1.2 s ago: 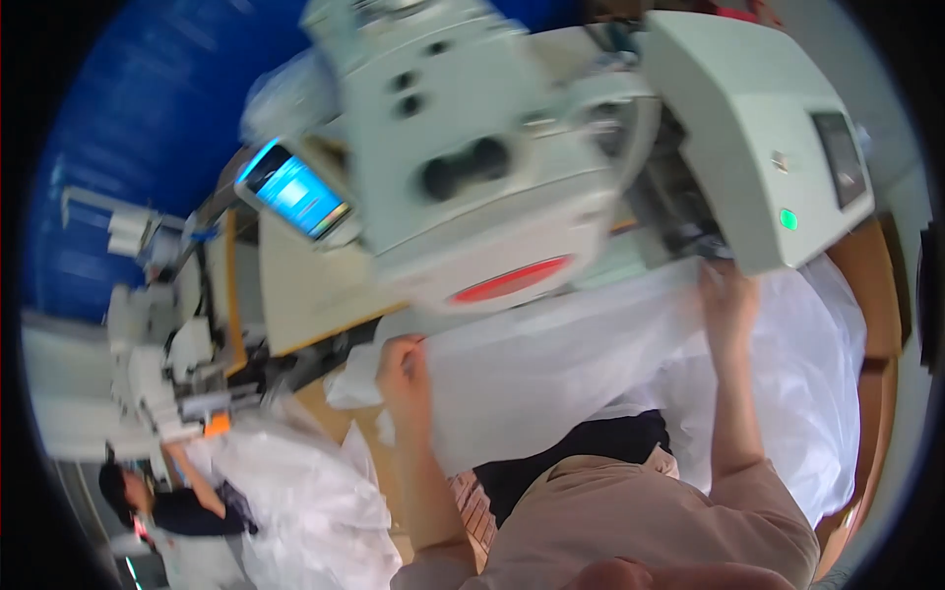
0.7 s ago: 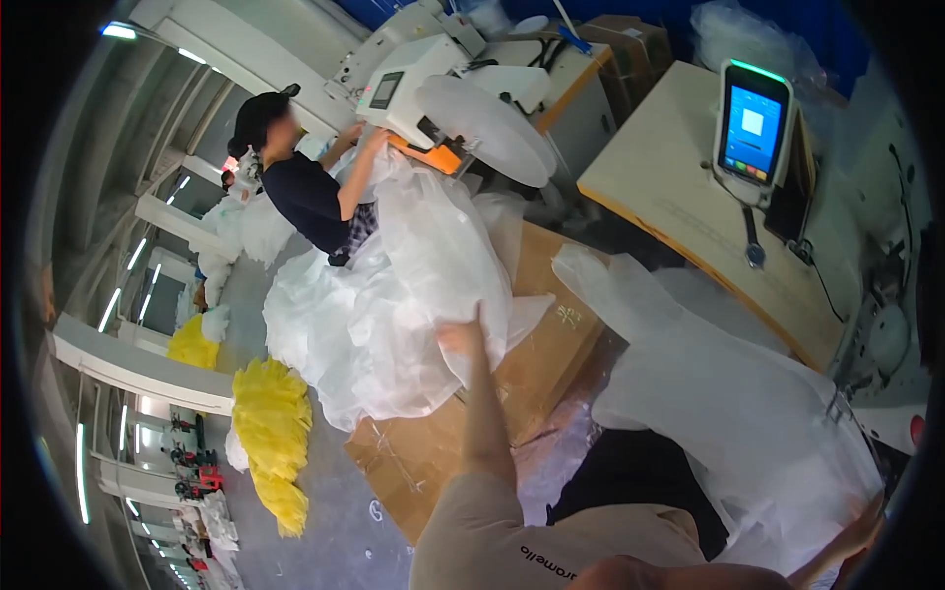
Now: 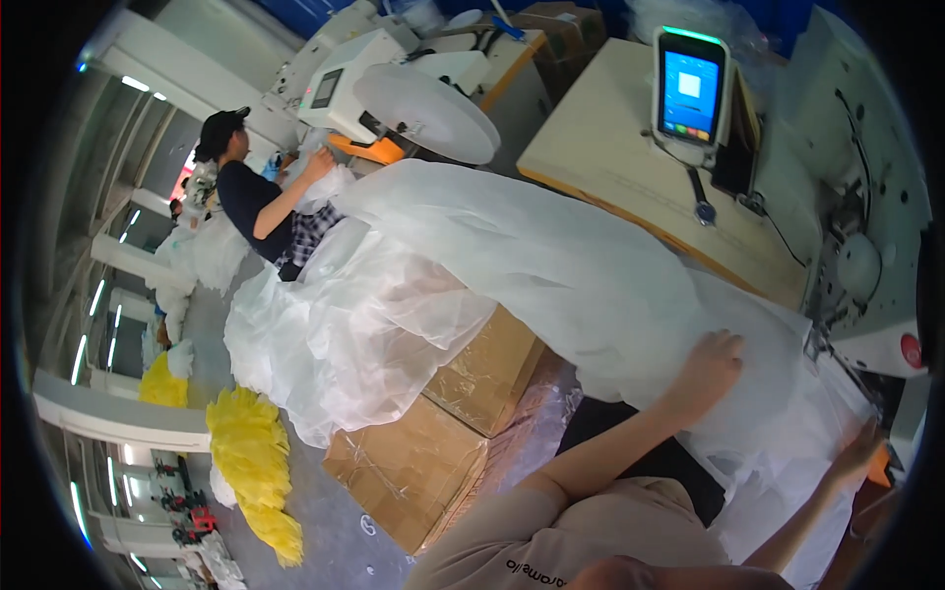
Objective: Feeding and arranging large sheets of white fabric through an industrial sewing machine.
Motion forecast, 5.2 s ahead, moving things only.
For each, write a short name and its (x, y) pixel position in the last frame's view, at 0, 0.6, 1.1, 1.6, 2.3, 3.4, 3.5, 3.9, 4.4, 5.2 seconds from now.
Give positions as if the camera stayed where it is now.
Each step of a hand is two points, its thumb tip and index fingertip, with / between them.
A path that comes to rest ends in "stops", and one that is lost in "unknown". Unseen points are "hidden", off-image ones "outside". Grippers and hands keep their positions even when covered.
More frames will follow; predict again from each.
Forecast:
translucent white fabric sheet: (783, 413) (781, 489) (781, 489) (781, 489) (781, 489) hidden hidden hidden hidden hidden
translucent white fabric sheet: (546, 273) (575, 294) (601, 315) (691, 327) (736, 364) (766, 375) (781, 390) (750, 360) (685, 340) (746, 355)
left hand: (722, 373)/(724, 364) (507, 308)/(505, 308) (570, 382)/(569, 372) (726, 364)/(740, 353) (736, 311)/(756, 302) (670, 290)/(690, 282) (712, 314)/(732, 310) (732, 289)/(741, 279) (645, 274)/(648, 268) (602, 262)/(611, 250)
right hand: (866, 433)/(882, 422) (818, 524)/(832, 498) (605, 392)/(605, 357) (781, 396)/(783, 396) (724, 494)/(735, 474) (836, 432)/(847, 420) (853, 449)/(861, 444) (865, 436)/(870, 429) (857, 382)/(871, 367) (838, 393)/(854, 381)

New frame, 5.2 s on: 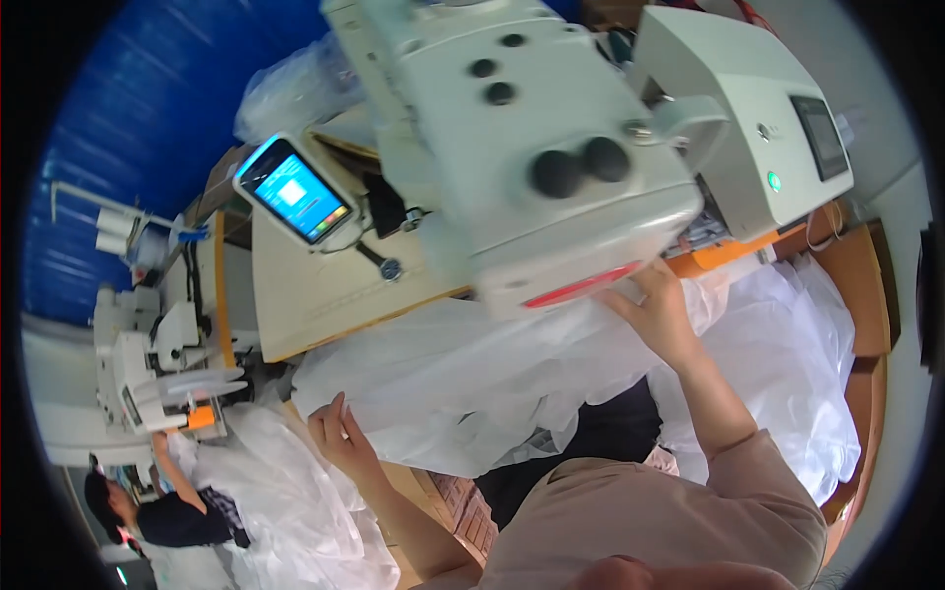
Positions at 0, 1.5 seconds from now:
translucent white fabric sheet: (480, 376) (450, 382)
left hand: (337, 414)/(334, 401) (390, 400)/(385, 394)
right hand: (618, 285)/(624, 258) (655, 245)/(658, 223)

